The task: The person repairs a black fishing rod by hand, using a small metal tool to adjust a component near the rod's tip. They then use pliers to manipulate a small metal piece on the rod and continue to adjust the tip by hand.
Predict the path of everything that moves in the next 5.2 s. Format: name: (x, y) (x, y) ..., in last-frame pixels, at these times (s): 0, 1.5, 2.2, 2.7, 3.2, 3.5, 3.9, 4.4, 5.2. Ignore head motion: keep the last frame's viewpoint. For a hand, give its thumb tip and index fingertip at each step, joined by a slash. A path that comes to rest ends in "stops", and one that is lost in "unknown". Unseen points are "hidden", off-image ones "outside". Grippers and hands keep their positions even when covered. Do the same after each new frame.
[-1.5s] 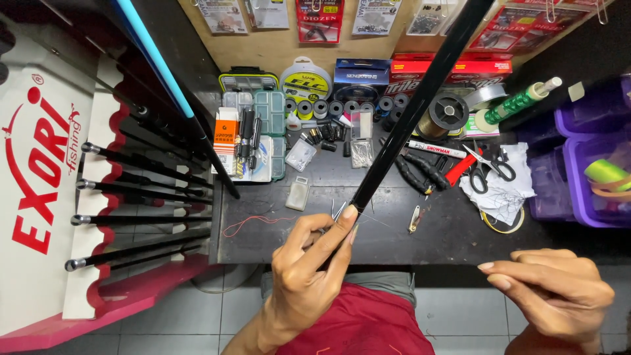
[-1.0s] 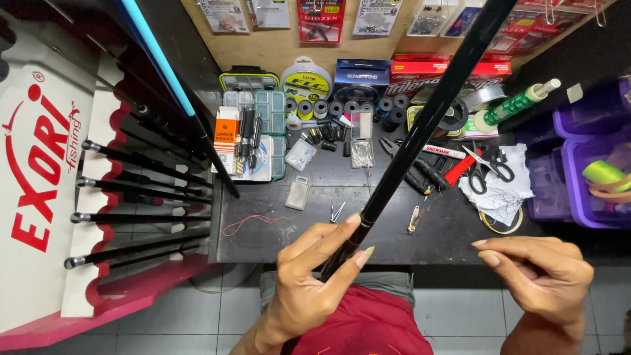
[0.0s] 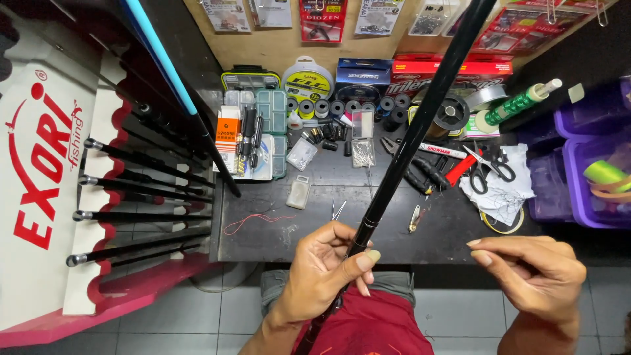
black telescopic fishing rod: (401, 160) (424, 172) (424, 175) (423, 171) (419, 168) (409, 161) (427, 164) (431, 166) (434, 154)
thin wrapping thread: (432, 237) (430, 244) (427, 245) (425, 244) hidden hidden hidden hidden (409, 208)
left hand: (374, 259)/(369, 250) (376, 275)/(380, 258) (379, 259)/(375, 233) (377, 258)/(376, 231) (367, 255)/(373, 232) (363, 245)/(369, 223) (371, 251)/(381, 229) (375, 250)/(388, 229) (378, 234)/(392, 215)
right hand: (477, 252)/(479, 242) (470, 257)/(475, 251) (465, 259)/(470, 253) (462, 257)/(467, 251) (437, 248)/(429, 230) (438, 234)/(416, 206) (413, 237)/(391, 218) (420, 226)/(409, 229) (419, 208)/(411, 208)

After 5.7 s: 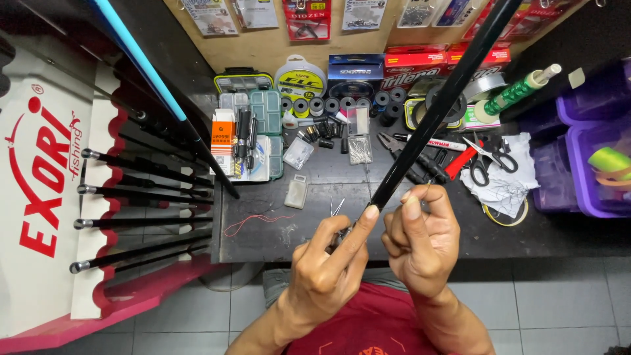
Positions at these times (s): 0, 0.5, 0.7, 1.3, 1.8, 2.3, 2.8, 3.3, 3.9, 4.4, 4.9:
black telescopic fishing rod: (411, 150) (412, 158) (403, 159) (407, 166) (394, 164) (399, 167) (411, 170) (409, 175) stops
thin wrapping thread: (396, 203) (421, 196) (423, 196) (424, 195) (425, 198) (423, 199) (424, 200) (426, 204) (431, 204) (429, 204) (424, 206)
left hand: (356, 229)/(372, 212) (366, 240)/(367, 220) (362, 246)/(360, 221) (371, 261)/(349, 207) (376, 261)/(354, 249) (384, 276)/(363, 249) (375, 271)/(373, 257) (376, 281)/(360, 260) (365, 274)/(355, 261) (376, 284)/(364, 269) (379, 291)/(368, 263)
right hand: (412, 205)/(406, 204) (424, 227)/(423, 175) (438, 228)/(435, 171) (438, 229)/(434, 172) (438, 230)/(437, 175) (435, 232)/(435, 176) (436, 235)/(435, 179) (438, 238)/(438, 182) (443, 238)/(444, 180) (440, 238)/(441, 182) (435, 239)/(435, 183)

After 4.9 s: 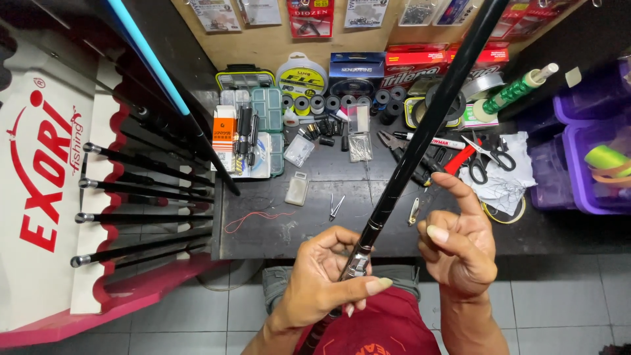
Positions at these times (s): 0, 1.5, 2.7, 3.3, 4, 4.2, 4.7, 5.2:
black telescopic fishing rod: (407, 166) (417, 166) (419, 167) (382, 167) (375, 174) (391, 174) (366, 176) (346, 180)
thin wrapping thread: (426, 198) (420, 198) (422, 201) (392, 208) (360, 214) (365, 218) (378, 226) (365, 229)
left hand: (383, 280)/(372, 254) (373, 254)/(368, 220) (376, 255)/(377, 228) (326, 252)/(333, 239) (306, 247)/(323, 233) (318, 242)/(336, 228) (297, 248)/(315, 234) (280, 251)/(297, 237)
right hand: (437, 230)/(437, 176) (429, 230)/(429, 180) (430, 233)/(428, 184) (382, 229)/(378, 222) (386, 210)/(382, 204) (364, 225)/(360, 196) (458, 202)/(462, 211) (567, 164)/(559, 170)

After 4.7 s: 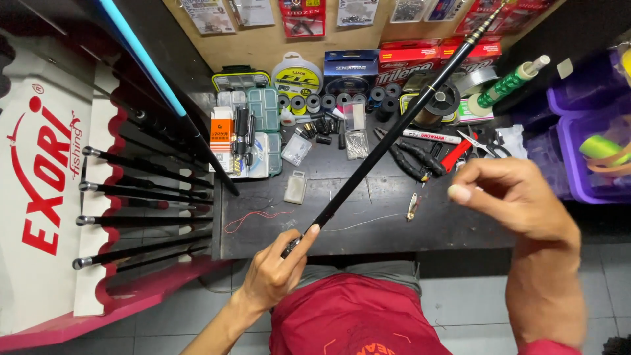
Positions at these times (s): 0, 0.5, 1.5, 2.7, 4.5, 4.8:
black telescopic fishing rod: (363, 172) (343, 175) (375, 177) (290, 158) (330, 141) (366, 144)
left hand: (296, 244)/(313, 229) (279, 248)/(296, 233) (288, 255)/(304, 241) (268, 237)/(261, 220) (301, 218)/(301, 198) (335, 221)/(333, 201)
right hand: (453, 193)/(457, 202) (559, 152)/(552, 158) (499, 114)/(508, 126) unknown

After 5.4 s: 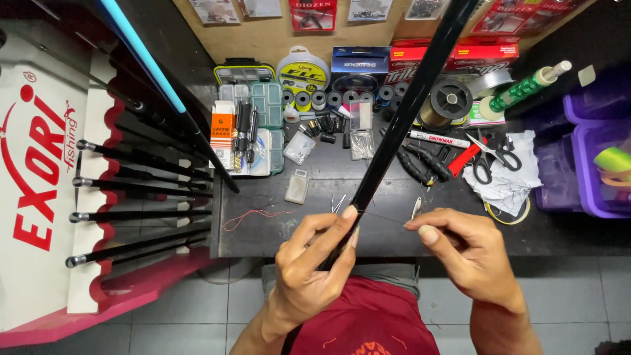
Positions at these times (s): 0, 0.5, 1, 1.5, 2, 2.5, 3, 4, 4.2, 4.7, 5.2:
black telescopic fishing rod: (388, 150) (390, 147) (389, 145) (392, 150) (398, 157) (395, 158) (389, 160) (403, 167) (406, 167) (414, 173) (404, 165)
thin wrapping thread: (385, 218) (408, 223) (417, 242) (416, 229) (419, 231) (424, 233) (422, 233) (420, 235) (420, 237) (423, 240) (425, 243)
left hand: (353, 232)/(350, 211) (355, 231)/(351, 208) (354, 227)/(352, 206) (355, 236)/(352, 212) (364, 250)/(353, 213) (372, 256)/(356, 211) (371, 256)/(347, 241) (365, 266)/(371, 256) (368, 271)/(374, 249) (364, 268)/(378, 256) (373, 273)/(357, 251)
right hand: (424, 231)/(410, 230) (464, 241)/(460, 236) (468, 274)/(468, 260) (468, 245)/(471, 243) (469, 245)/(470, 240) (480, 255)/(480, 242) (481, 248)/(487, 242) (464, 247)/(472, 237) (464, 248)/(472, 240) (459, 249)/(467, 241) (463, 262)/(473, 257)

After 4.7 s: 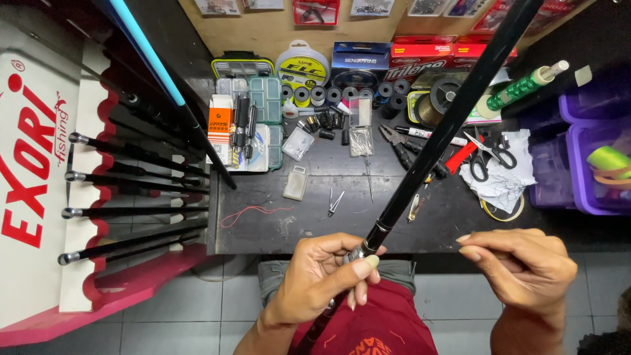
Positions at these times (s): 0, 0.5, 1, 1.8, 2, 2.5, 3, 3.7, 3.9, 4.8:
black telescopic fishing rod: (421, 170) (410, 162) (420, 174) (400, 169) (401, 169) (414, 171) (414, 176) (413, 172) (410, 173) (427, 178)
thin wrapping thread: (426, 237) (428, 240) (424, 244) (424, 243) (425, 241) (425, 241) (425, 244) (423, 244) (423, 244) (425, 249)
left hand: (370, 264)/(384, 253) (379, 269)/(361, 248) (373, 275)/(363, 258) (373, 276)/(343, 248) (372, 274)/(347, 250) (365, 266)/(375, 258) (369, 271)/(373, 266) (379, 286)/(359, 261) (377, 283)/(356, 260) (377, 286)/(366, 263)
right hand: (462, 246)/(470, 238) (466, 259)/(476, 254) (459, 253)/(468, 245) (480, 259)/(482, 250) (478, 254)/(485, 246) (471, 254)/(478, 245) (467, 256)/(474, 247) (467, 261)/(474, 257) stops

